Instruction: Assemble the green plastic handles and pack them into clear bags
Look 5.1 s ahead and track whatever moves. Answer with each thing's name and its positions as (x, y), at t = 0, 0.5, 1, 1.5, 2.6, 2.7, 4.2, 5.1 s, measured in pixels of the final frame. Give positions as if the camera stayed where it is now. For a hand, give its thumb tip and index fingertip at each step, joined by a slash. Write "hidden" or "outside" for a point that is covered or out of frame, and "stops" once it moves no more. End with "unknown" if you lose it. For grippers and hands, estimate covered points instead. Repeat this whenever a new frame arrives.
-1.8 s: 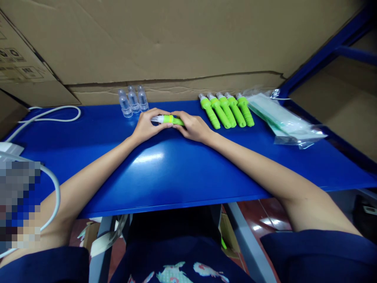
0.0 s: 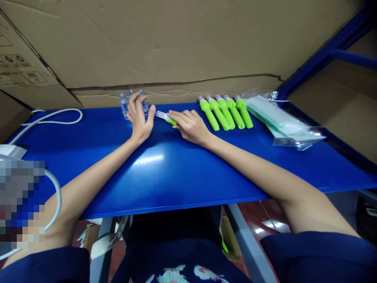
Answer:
clear plastic cap: (125, 108) (125, 107) (145, 122) (151, 114) (154, 115) (155, 116) (157, 126) (156, 125)
left hand: (155, 107)/(148, 97) (131, 109)/(122, 101) (152, 115)/(148, 111) (159, 112)/(151, 115) (163, 114)/(155, 113) (164, 116)/(156, 115) (167, 129)/(159, 124) (166, 122)/(158, 125)
right hand: (174, 124)/(166, 115) (174, 124)/(166, 115) (174, 125)/(166, 114) (173, 125)/(166, 114) (172, 127)/(170, 112) (171, 127)/(170, 112) (171, 128)/(169, 117) (172, 128)/(177, 122)

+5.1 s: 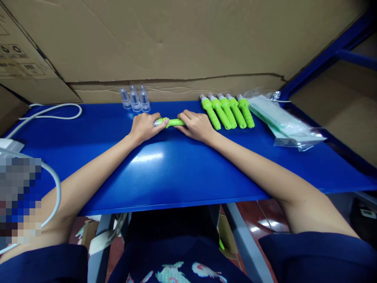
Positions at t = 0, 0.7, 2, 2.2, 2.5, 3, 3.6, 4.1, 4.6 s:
right hand: (173, 126)/(178, 120) (174, 125)/(177, 120) (173, 124)/(173, 111) (173, 124)/(173, 113) (175, 122)/(174, 117) (176, 121)/(174, 114) (174, 124)/(174, 118) (172, 125)/(173, 114) (174, 123)/(172, 117)

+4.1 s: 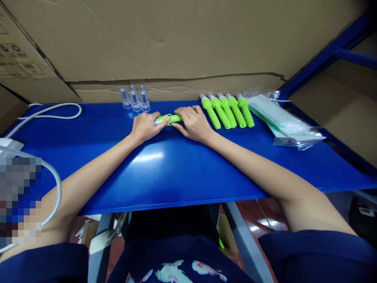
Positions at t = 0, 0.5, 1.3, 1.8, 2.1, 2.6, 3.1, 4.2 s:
left hand: (170, 116)/(159, 121) (173, 124)/(159, 121) (171, 124)/(160, 120) (169, 122)/(159, 121) (167, 116)/(160, 122) (169, 117)/(160, 123) stops
right hand: (171, 124)/(173, 114) (174, 123)/(172, 117) (176, 119)/(172, 114) (174, 121)/(172, 116) (174, 123)/(172, 118) (176, 124)/(177, 123) stops

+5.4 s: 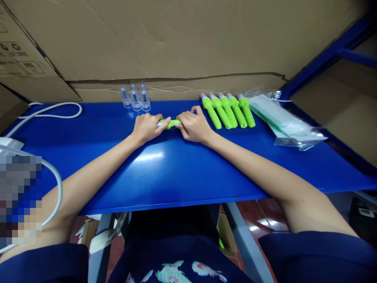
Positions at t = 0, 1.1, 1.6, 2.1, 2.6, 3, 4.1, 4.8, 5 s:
green plastic handle: (174, 123) (174, 123) (174, 123) (174, 123) (174, 124) (175, 121) (179, 111) (171, 112) (171, 118)
clear plastic cap: (160, 123) (160, 123) (160, 123) (160, 123) (160, 124) (160, 121) (165, 109) (162, 102) (167, 102)
left hand: (171, 117)/(160, 122) (171, 117)/(161, 123) (171, 117)/(160, 123) (172, 118)/(160, 123) (169, 120)/(160, 123) (168, 117)/(162, 113) (161, 116)/(163, 113) (154, 113)/(151, 98) (154, 113)/(152, 100)
right hand: (175, 123)/(177, 122) (176, 124)/(177, 123) (175, 124)/(177, 123) (176, 124)/(177, 123) (176, 125)/(178, 124) (174, 122)/(177, 120) (190, 114)/(184, 106) (174, 122)/(171, 115) (172, 130)/(166, 123)

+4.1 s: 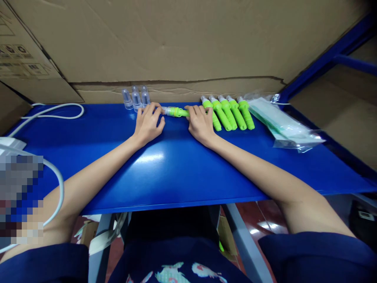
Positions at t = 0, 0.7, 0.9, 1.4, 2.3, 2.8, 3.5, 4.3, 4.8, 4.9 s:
green plastic handle: (180, 112) (173, 114) (173, 119) (174, 120) (173, 119) (170, 119) (168, 122) (162, 115) (159, 111) (159, 111)
clear plastic cap: (166, 111) (163, 104) (168, 104) (184, 106) (171, 104) (170, 104) hidden hidden hidden hidden
clear plastic cap: (146, 99) (146, 99) (146, 100) (150, 103) (150, 104) (149, 103) (167, 104) (170, 106) stops
left hand: (162, 117)/(164, 115) (155, 115)/(152, 100) (155, 115)/(153, 101) (157, 116)/(155, 105) (157, 117)/(155, 106) (156, 116)/(155, 104) (171, 121)/(172, 107) (172, 124)/(174, 110) (170, 125)/(174, 112) (169, 124)/(173, 112)
right hand: (190, 116)/(185, 108) (174, 124)/(172, 117) (173, 131)/(167, 125) (170, 137)/(165, 128) (171, 131)/(167, 127) (172, 129)/(168, 121) (172, 128)/(165, 122) (173, 130)/(167, 125) (178, 123)/(174, 115) (185, 118)/(183, 107)

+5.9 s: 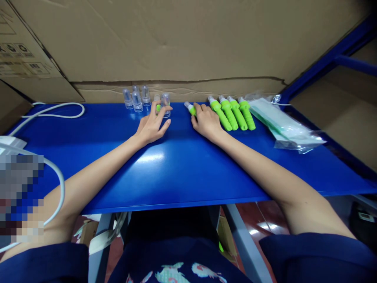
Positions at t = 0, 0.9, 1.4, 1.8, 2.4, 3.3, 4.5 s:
green plastic handle: (196, 116) (185, 116) (183, 124) (181, 126) (182, 124) stops
clear plastic cap: (166, 105) (165, 104) (162, 102) (164, 103) (161, 107) (162, 109) (165, 119)
left hand: (169, 121)/(170, 109) (171, 119)/(171, 107) (169, 116)/(167, 105) (171, 117)/(168, 106) (170, 117)/(168, 100) (171, 117)/(164, 104) (175, 128)/(171, 114)
right hand: (192, 116)/(192, 104) (184, 119)/(178, 107) (179, 125)/(171, 114) (177, 128)/(168, 118) (177, 126)/(170, 115) (178, 125)/(171, 113) (176, 128)/(171, 115)

